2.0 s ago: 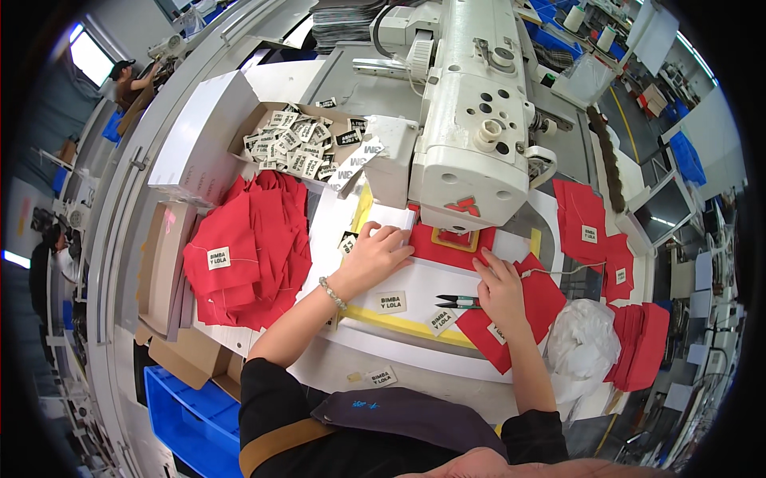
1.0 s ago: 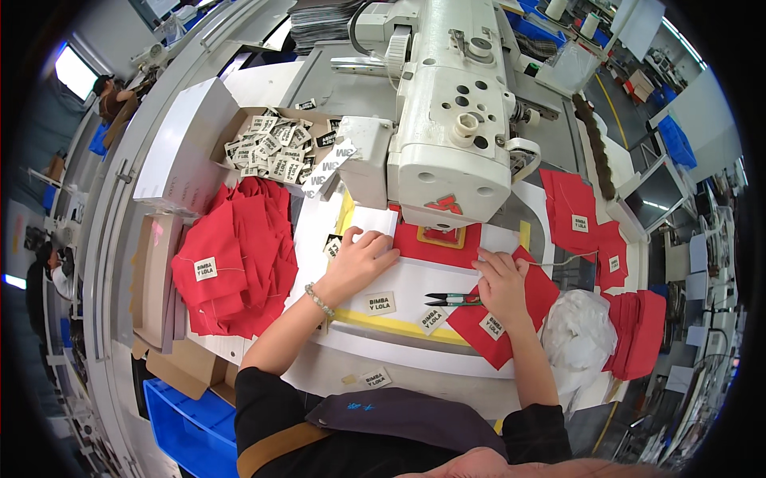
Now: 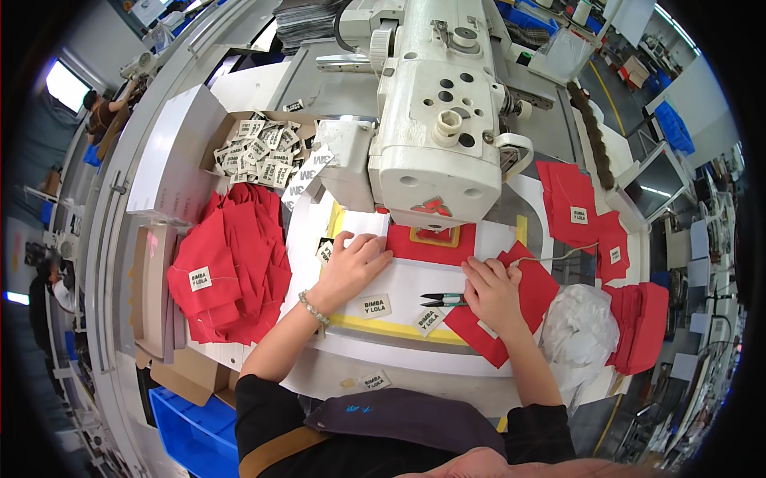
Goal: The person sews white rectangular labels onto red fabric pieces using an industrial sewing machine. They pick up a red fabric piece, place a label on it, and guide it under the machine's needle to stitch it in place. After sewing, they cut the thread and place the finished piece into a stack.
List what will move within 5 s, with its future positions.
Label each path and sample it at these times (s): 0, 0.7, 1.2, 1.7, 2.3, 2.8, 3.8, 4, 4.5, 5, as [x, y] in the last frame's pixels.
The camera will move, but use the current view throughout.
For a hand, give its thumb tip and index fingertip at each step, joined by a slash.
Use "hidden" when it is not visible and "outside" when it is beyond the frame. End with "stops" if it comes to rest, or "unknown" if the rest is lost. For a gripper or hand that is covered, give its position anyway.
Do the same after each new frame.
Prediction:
white rectangular label: [376, 306] [376, 306] [378, 310] [409, 301] [433, 241] [435, 233] [415, 305] [411, 319] stops
white rectangular label: [326, 251] [326, 251] [326, 251] [326, 251] [326, 251] [326, 251] [331, 259] [332, 260] [366, 278] [415, 268]
left hand: [382, 263]/[387, 255] [355, 288]/[361, 282] [372, 319]/[369, 300] [396, 299]/[405, 281] [395, 277]/[403, 258] [426, 280]/[427, 242] [323, 258]/[325, 239] [326, 261]/[329, 246] [361, 275]/[364, 271] [411, 271]/[411, 244]
right hand: [469, 282]/[468, 266] [473, 284]/[468, 266] [462, 282]/[459, 268] [420, 297]/[413, 284] [443, 241]/[442, 233] [445, 224]/[447, 215] [424, 298]/[424, 291] [425, 315]/[425, 307] [407, 289]/[412, 274] [425, 267]/[428, 250]

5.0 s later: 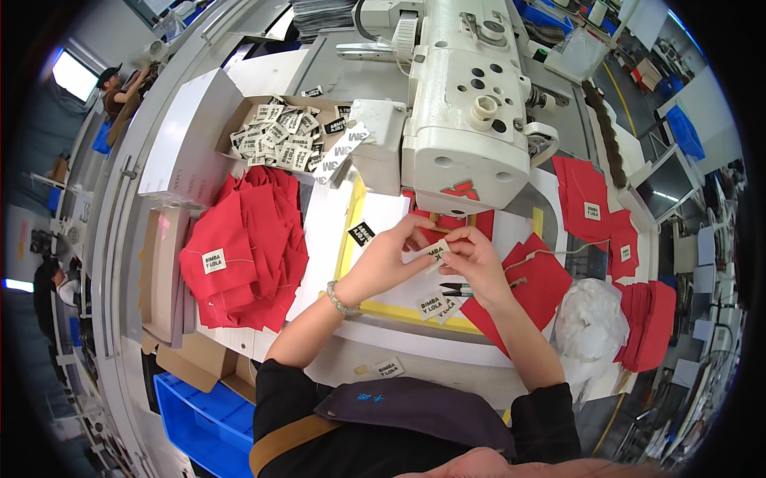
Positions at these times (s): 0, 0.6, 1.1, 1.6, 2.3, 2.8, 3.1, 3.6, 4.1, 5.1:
white rectangular label: [437, 253] [437, 246] [438, 241] [434, 242] [447, 265] [452, 270] [452, 274] [451, 283] [452, 289] [448, 290]
left hand: [430, 258]/[430, 231] [419, 244]/[427, 229] [427, 251]/[432, 228] [432, 248]/[432, 231] [442, 267]/[433, 257] [448, 277]/[440, 272] [450, 281]/[445, 275] [450, 287]/[444, 285] [451, 279]/[441, 257] [451, 275]/[447, 256]
right hand: [443, 254]/[446, 238] [450, 247]/[446, 235] [451, 245]/[447, 232] [448, 246]/[446, 235] [454, 265]/[456, 257] [456, 278]/[460, 269] [454, 284]/[459, 274] [454, 292]/[457, 283] [456, 289]/[458, 284] [461, 285]/[463, 286]

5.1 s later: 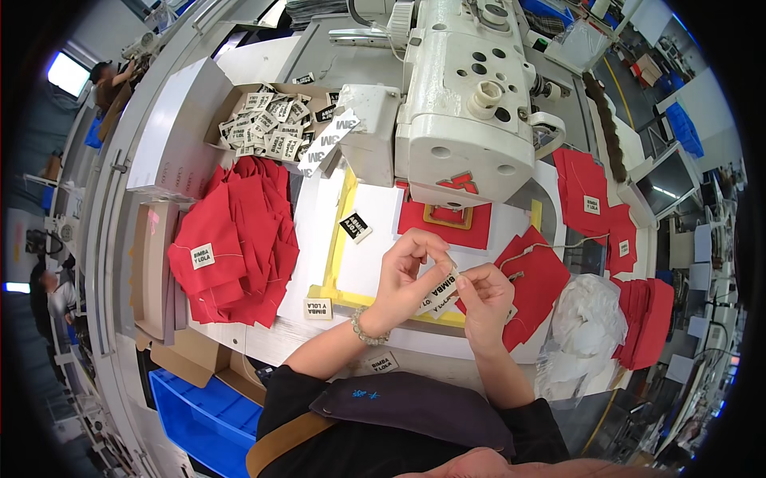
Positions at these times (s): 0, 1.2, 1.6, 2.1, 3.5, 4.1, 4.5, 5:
white rectangular label: [444, 286] [447, 291] [447, 292] [455, 288] [460, 248] [448, 213] stops
left hand: [447, 270]/[443, 250] [452, 273]/[446, 233] [445, 267]/[436, 250] [437, 258]/[434, 225] [427, 259]/[422, 216] [406, 252]/[425, 223] [419, 242]/[433, 213] [427, 238]/[432, 210]
right hand: [457, 280]/[459, 281] [456, 278]/[462, 277] [453, 275]/[458, 274] [460, 273]/[462, 273] [468, 258]/[474, 247] [458, 210]/[462, 207] [458, 208]/[460, 196] [456, 206]/[458, 196]

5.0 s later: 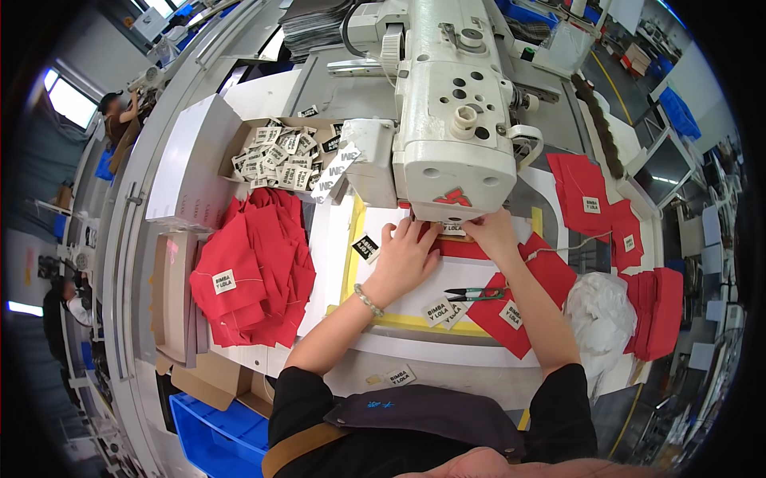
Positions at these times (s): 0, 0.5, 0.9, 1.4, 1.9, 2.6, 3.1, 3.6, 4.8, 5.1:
left hand: [435, 254]/[438, 227] [438, 246]/[435, 224] [432, 255]/[441, 233] [432, 254]/[444, 232] [430, 253]/[443, 233] [421, 248]/[424, 227] stops
right hand: [460, 221]/[462, 212] [460, 222]/[464, 209] [472, 232]/[473, 221] [480, 248]/[470, 235] [476, 250]/[467, 235] [457, 252]/[449, 235] [455, 249]/[447, 233] [465, 254]/[453, 234] stops

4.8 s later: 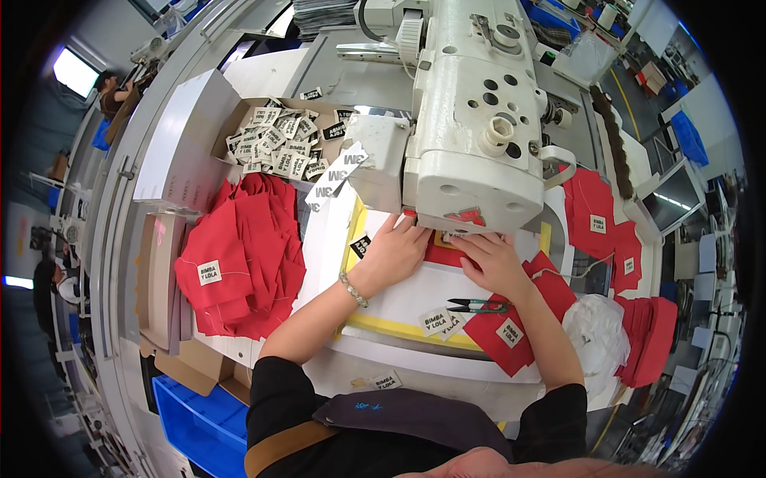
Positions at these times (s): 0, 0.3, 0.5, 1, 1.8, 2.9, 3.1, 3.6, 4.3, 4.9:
red fabric piece: [448, 249] [445, 247] [443, 240] [440, 236] [424, 238] [439, 241] [441, 244] [444, 246] [439, 243] [437, 247]
white rectangular label: [455, 237] [454, 236] [451, 229] [443, 229] [430, 228] [439, 232] [443, 234] [441, 233] [438, 232] hidden
left hand: [422, 247]/[426, 227] [419, 245]/[427, 224] [416, 238]/[422, 223] [411, 231]/[416, 221] [389, 232]/[406, 210] [418, 243]/[426, 236] [421, 243]/[431, 236] [422, 244]/[443, 238] [417, 243]/[423, 234] [419, 244]/[436, 236]
right hand: [466, 259]/[456, 242] [464, 258]/[456, 242] [465, 251]/[457, 234] [465, 244]/[458, 230] [451, 266]/[442, 245] [472, 256]/[461, 248] [470, 258]/[457, 246] [470, 257]/[458, 242] [472, 258]/[459, 244] [460, 258]/[454, 247]

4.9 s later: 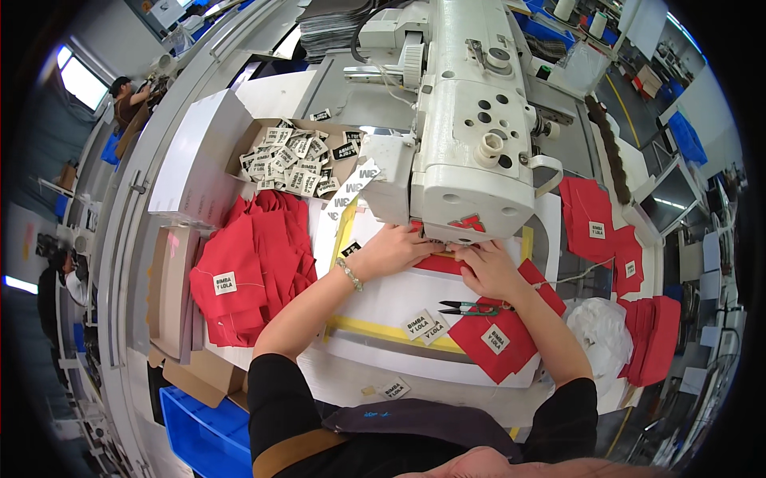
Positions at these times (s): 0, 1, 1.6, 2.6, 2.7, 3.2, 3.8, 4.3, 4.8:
red fabric piece: [443, 259] [442, 248] [444, 245] [452, 248] [452, 247] [454, 246] [457, 247] [448, 268] [445, 266]
white rectangular label: hidden hidden [448, 238] [456, 240] [455, 240] [457, 240] [457, 240] [446, 268] [443, 266]
green-handled thread snips: [468, 308] [468, 308] [468, 308] [468, 308] [468, 308] [468, 308] [468, 308] [468, 308] [489, 307]
left hand: [426, 257]/[442, 249] [414, 243]/[413, 239] [408, 249]/[404, 223] [411, 254]/[421, 240] [411, 254]/[420, 241] [414, 257]/[419, 248] [429, 266]/[429, 264] [416, 292]/[428, 282] [402, 281]/[416, 276]
right hand: [465, 269]/[459, 258] [474, 249]/[469, 243] [476, 254]/[478, 252] [488, 270]/[486, 260] [487, 270]/[485, 260] [486, 263]/[486, 261] [484, 264]/[484, 264] [487, 300]/[490, 293] [493, 312]/[494, 304]

